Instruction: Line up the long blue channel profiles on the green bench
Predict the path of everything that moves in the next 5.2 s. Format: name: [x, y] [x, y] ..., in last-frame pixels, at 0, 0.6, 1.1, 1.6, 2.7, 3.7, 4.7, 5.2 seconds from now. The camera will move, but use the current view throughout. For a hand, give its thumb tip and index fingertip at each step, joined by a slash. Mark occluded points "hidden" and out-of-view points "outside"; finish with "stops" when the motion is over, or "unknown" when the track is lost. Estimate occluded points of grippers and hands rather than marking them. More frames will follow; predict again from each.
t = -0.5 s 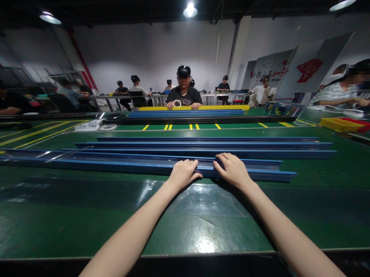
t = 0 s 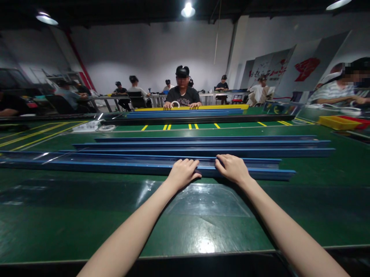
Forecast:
long blue channel profile: [134, 165] [148, 164] [149, 164] [149, 164] [150, 166] [150, 165] [168, 165] [169, 165]
left hand: [201, 177]/[197, 165] [201, 176]/[196, 166] [200, 175]/[195, 168] [201, 174]/[193, 170] [202, 174]/[193, 168] stops
right hand: [217, 161]/[216, 159] [239, 161]/[234, 156] [240, 160]/[236, 156] [240, 160]/[235, 156] [214, 168]/[218, 169] [215, 168]/[220, 169] [222, 169]/[229, 168] [219, 168]/[223, 168]

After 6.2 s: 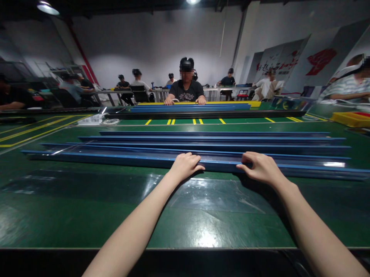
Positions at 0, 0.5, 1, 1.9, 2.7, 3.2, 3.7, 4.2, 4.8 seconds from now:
long blue channel profile: [188, 161] [188, 162] [189, 162] [188, 160] [204, 161] stops
right hand: [239, 165]/[244, 165] [239, 165]/[244, 165] [238, 165]/[244, 165] [222, 164]/[229, 164] [240, 164]/[248, 166] [225, 165]/[230, 164] stops

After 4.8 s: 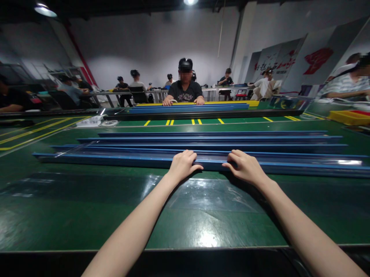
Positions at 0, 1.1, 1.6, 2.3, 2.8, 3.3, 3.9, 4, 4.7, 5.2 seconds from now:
long blue channel profile: [203, 160] [204, 160] [216, 161] [214, 161] [230, 161] stops
right hand: [224, 164]/[229, 164] [223, 163]/[228, 164] [232, 163]/[238, 164] [219, 163]/[224, 164] [232, 163]/[238, 163] stops

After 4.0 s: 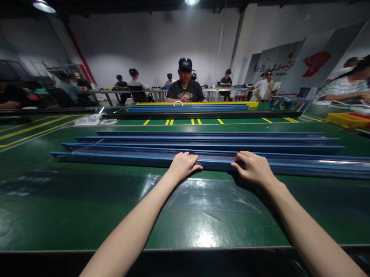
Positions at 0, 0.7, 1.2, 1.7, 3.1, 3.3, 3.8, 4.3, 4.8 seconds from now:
long blue channel profile: [230, 162] [230, 162] [230, 162] [230, 162] [246, 163] [246, 162] [244, 163] [261, 163] [263, 164]
right hand: [232, 163]/[237, 164] [232, 163]/[237, 164] [232, 163]/[237, 164] [229, 164]/[234, 164] [237, 163]/[240, 163] [232, 165]/[236, 164] [219, 163]/[226, 163] [234, 163]/[241, 165] [228, 164]/[233, 164]

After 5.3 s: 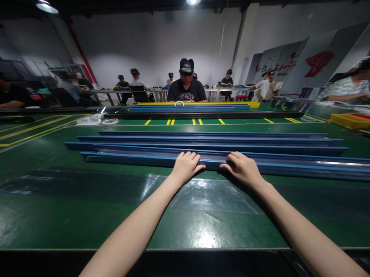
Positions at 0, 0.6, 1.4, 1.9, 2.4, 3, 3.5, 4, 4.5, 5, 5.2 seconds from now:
long blue channel profile: [265, 164] [264, 164] [264, 164] [264, 164] [264, 164] [264, 164] [264, 164] [280, 166] stops
right hand: [221, 165]/[227, 164] [221, 164]/[228, 165] [221, 164]/[227, 165] [221, 164]/[228, 165] [221, 164]/[227, 164] [221, 164]/[227, 164] [222, 164]/[228, 165] [235, 165]/[242, 167] [230, 163]/[236, 166] [221, 164]/[227, 165] [221, 164]/[227, 165]

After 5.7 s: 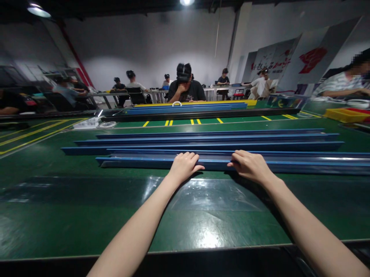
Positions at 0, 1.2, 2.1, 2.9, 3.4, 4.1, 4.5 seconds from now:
long blue channel profile: [289, 162] [297, 162] stops
right hand: [230, 163]/[234, 164] [220, 165]/[226, 163] [220, 163]/[228, 164] [220, 163]/[226, 163] [220, 164]/[226, 163] [220, 165]/[225, 165] [222, 163]/[227, 166]

